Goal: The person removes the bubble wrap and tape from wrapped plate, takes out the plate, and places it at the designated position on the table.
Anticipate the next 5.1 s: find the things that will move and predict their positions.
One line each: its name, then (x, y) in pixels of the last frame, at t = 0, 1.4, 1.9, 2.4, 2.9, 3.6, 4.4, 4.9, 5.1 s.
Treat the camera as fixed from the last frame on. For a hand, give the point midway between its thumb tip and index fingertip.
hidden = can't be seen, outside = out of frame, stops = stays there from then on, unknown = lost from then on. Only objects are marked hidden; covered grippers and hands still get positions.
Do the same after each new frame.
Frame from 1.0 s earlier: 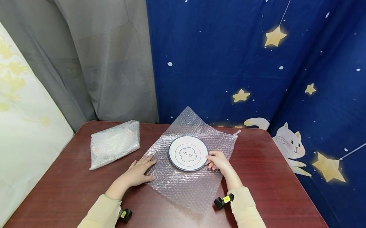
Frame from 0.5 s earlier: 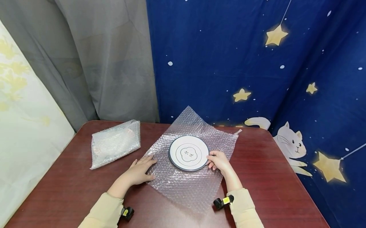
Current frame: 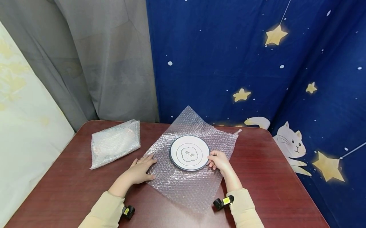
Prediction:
white plate with blue rim: (190, 153) (204, 145) (213, 141) (227, 140) (237, 141) (252, 142) (259, 147) stops
right hand: (204, 157) (217, 153) (227, 151) (239, 151) (248, 153) (259, 157) (265, 162) stops

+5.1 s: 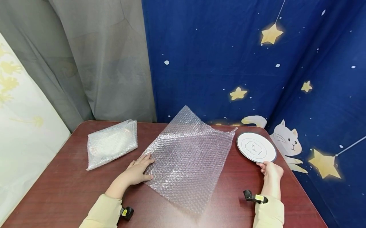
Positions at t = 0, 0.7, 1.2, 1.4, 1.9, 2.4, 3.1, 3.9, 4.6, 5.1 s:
left hand: (150, 169) (150, 169) (150, 169) (150, 169) (148, 165) (142, 161) (128, 155) (104, 148) (89, 145) (81, 144)
right hand: (262, 163) (261, 164) (259, 164) (257, 165) (253, 168) (244, 163) (224, 146) (195, 137) (174, 134) (161, 134)

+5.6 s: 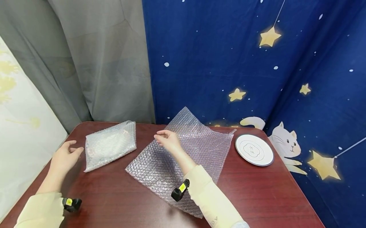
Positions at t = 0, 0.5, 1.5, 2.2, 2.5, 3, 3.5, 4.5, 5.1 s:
left hand: (74, 145) (73, 144) (77, 144) (80, 146) (82, 147) (84, 150) (85, 152) (86, 148) (90, 147)
right hand: (151, 135) (141, 136) (134, 140) (132, 142) (131, 142) (130, 142) (130, 142) (132, 140) (134, 140)

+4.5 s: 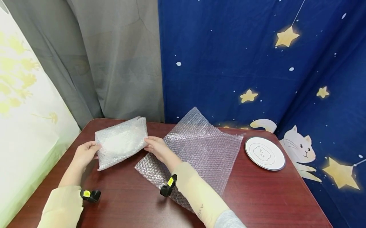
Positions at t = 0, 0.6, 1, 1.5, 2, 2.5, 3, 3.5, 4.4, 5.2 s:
bubble-wrapped plate: (121, 142) (126, 141) (131, 141) (140, 141) (151, 142) (163, 143) (176, 145) (187, 146) (196, 150) (197, 151)
left hand: (96, 145) (100, 144) (105, 143) (114, 142) (125, 143) (137, 143) (150, 145) (162, 145) (172, 148) (175, 150)
right hand: (141, 139) (143, 139) (148, 139) (157, 139) (167, 140) (179, 141) (192, 144) (202, 146) (210, 154) (210, 156)

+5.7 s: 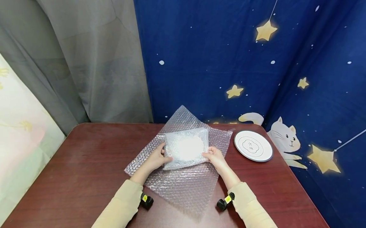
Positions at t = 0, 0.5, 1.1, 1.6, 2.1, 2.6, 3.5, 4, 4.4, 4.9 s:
right hand: (200, 153) (200, 154) (201, 155) (204, 148) (196, 145) (185, 152) (180, 159) (180, 160) stops

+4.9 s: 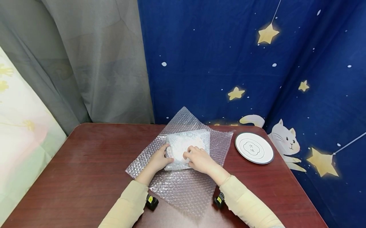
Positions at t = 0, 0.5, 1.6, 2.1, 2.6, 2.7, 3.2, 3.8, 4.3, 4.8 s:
left hand: (168, 152) (168, 152) (169, 152) (169, 152) (169, 150) (169, 148) (169, 139) stops
right hand: (184, 162) (185, 162) (193, 157) (194, 157) (194, 158) (194, 158) (194, 158) (194, 158) (194, 158) (200, 151)

